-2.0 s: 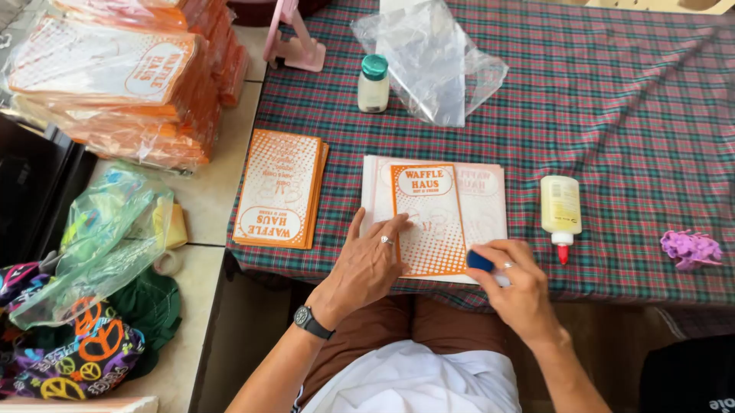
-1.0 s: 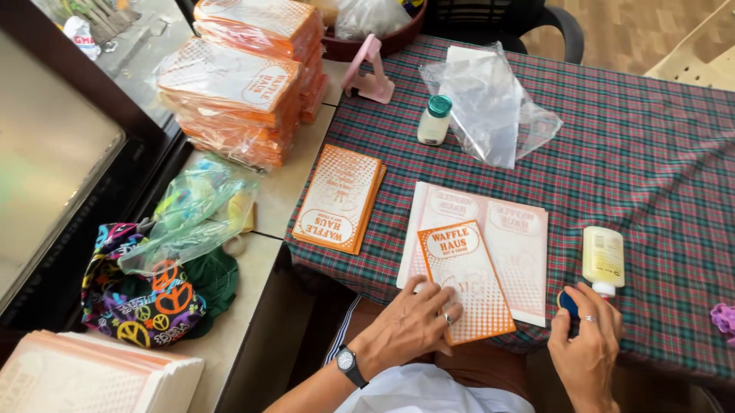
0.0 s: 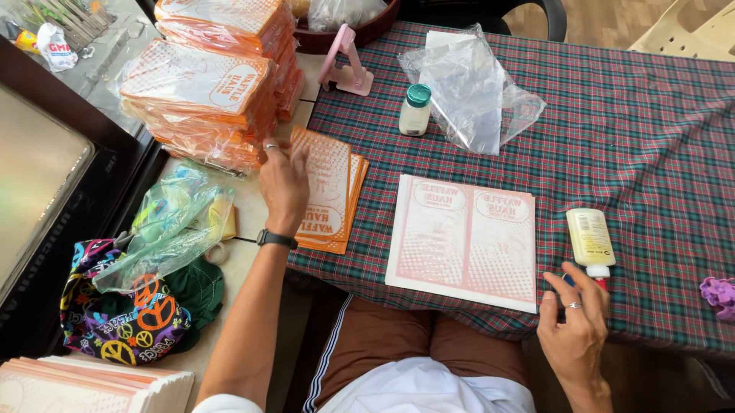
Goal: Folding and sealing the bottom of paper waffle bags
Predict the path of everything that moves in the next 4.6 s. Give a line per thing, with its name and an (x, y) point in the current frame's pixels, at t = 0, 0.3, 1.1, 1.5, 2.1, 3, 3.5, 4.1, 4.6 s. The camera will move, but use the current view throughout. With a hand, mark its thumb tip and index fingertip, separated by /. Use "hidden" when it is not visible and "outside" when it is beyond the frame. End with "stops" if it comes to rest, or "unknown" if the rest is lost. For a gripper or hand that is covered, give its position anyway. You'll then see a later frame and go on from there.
folded orange waffle bag: (322, 184) (336, 180) (319, 194) stops
stack of unfolded waffle bag sheets: (464, 241) (464, 241) (478, 237) (476, 237) (476, 239) (473, 229) (494, 242) (491, 240) (488, 237)
left hand: (303, 150)/(287, 148) (348, 177)/(330, 159) (390, 281)/(402, 241) (396, 287)/(388, 263) (405, 244)/(397, 227) (427, 250)/(418, 238) (427, 248)/(423, 234) (426, 246)/(425, 240) (423, 245)/(419, 242)
right hand: (553, 290)/(549, 276) (529, 291)/(537, 275) (506, 311)/(527, 280) (506, 313)/(527, 281) (511, 276)/(533, 260) (511, 273)/(523, 271) (504, 272)/(524, 258) stops

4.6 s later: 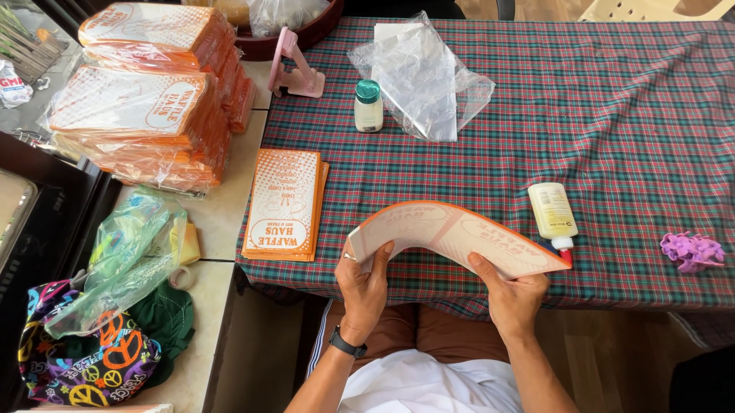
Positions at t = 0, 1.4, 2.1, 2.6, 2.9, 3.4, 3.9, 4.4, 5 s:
stack of unfolded waffle bag sheets: (446, 225) (446, 238) (431, 230) stops
left hand: (388, 241)/(384, 238) (388, 246)/(380, 238) (389, 238)/(367, 222) (414, 287)/(411, 283) (411, 286)/(403, 291) (408, 283)/(409, 286) (410, 281)/(404, 287) stops
right hand: (472, 257)/(488, 243) (497, 267)/(507, 260) (483, 259)/(490, 251) (481, 258)/(491, 256) (481, 258)/(491, 255) (482, 261)/(510, 217) (445, 290)/(442, 284) (440, 289)/(442, 281) (441, 286)/(443, 287)

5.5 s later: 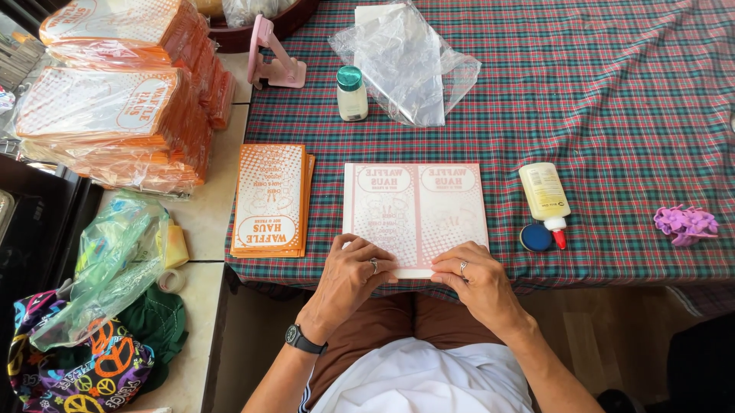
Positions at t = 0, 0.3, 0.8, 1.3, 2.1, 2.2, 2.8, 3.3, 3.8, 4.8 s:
left hand: (399, 275)/(393, 270) (401, 273)/(394, 270) (400, 270)/(396, 267) (398, 272)/(394, 267) (353, 276)/(344, 265) (354, 277)/(345, 269) (349, 268)/(342, 267) (353, 259)/(345, 266) (352, 260)/(345, 267) (357, 289)/(365, 281)
right hand: (432, 274)/(432, 273) (433, 271)/(432, 272) (433, 266)/(433, 271) (420, 271)/(420, 272) stops

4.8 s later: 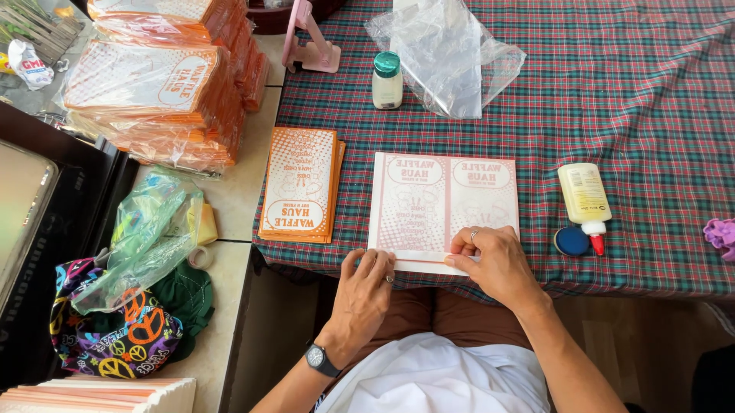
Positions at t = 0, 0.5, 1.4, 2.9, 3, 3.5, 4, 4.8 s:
left hand: (381, 278)/(389, 271) (388, 291)/(417, 259) (405, 285)/(440, 260) (425, 310)/(449, 258) (426, 308)/(448, 258) (425, 311)/(450, 258) (425, 310)/(450, 258) (422, 305)/(451, 257)
right hand: (445, 261)/(456, 257) (448, 263)/(458, 260) (455, 264)/(459, 258) (485, 266)/(489, 260) (486, 266)/(489, 261) (495, 268)/(501, 266) (495, 266)/(502, 262) (503, 266)/(508, 265)

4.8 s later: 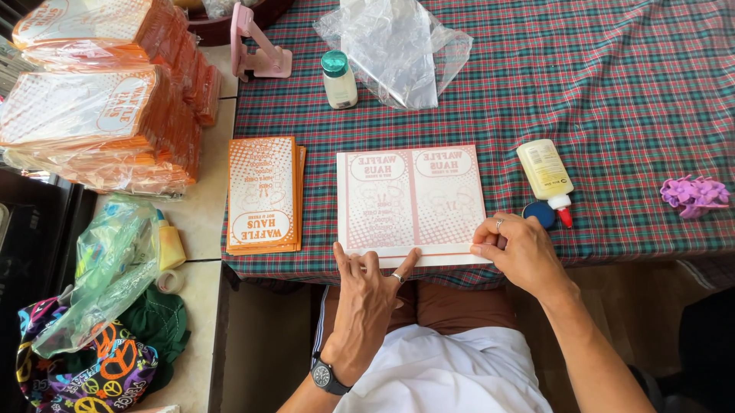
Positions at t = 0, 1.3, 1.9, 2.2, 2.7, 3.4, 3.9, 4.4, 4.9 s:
round blue lid: (539, 215) (461, 248) (474, 252) (440, 255) (415, 254) (368, 253) (314, 252) (318, 248) (315, 257)
left hand: (400, 298)/(421, 248) (402, 297)/(421, 249) (392, 288)/(419, 249) (400, 298)/(407, 248) (387, 288)/(382, 247) (388, 272)/(371, 251) (327, 259)/(311, 250) (327, 253)/(315, 246) (319, 246)/(315, 242)
right hand: (474, 249)/(479, 248) (453, 265)/(447, 250) (462, 264)/(456, 244) (434, 267)/(426, 246) (410, 270)/(406, 229) (405, 267)/(399, 257) stops

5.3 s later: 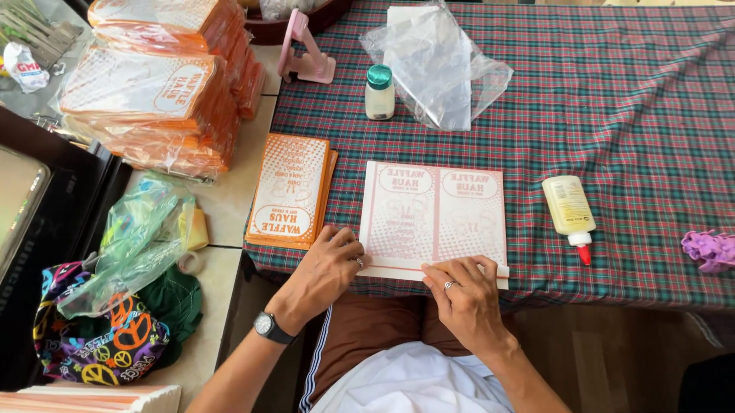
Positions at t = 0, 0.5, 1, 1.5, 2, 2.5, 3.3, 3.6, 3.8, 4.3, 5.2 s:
single printed waffle bag sheet: (434, 219) (434, 219) (434, 219) (427, 211) (429, 204) stops
left hand: (361, 264)/(356, 271) (372, 251)/(358, 265) (370, 260)/(384, 229) (416, 273)/(406, 276) (427, 269)/(425, 278) (450, 284)/(444, 263) (464, 265)/(460, 261) (464, 262)/(459, 259) (465, 263)/(461, 255) (465, 263)/(461, 250) (464, 264)/(461, 247)
right hand: (426, 275)/(422, 269) (411, 272)/(426, 269) (418, 259)/(421, 270) (469, 254)/(462, 255) (483, 274)/(483, 269) (482, 269)/(486, 274) (485, 266)/(489, 271) (485, 265)/(490, 272) (486, 266)/(490, 272) (486, 267)/(491, 271) (486, 285)/(478, 277)

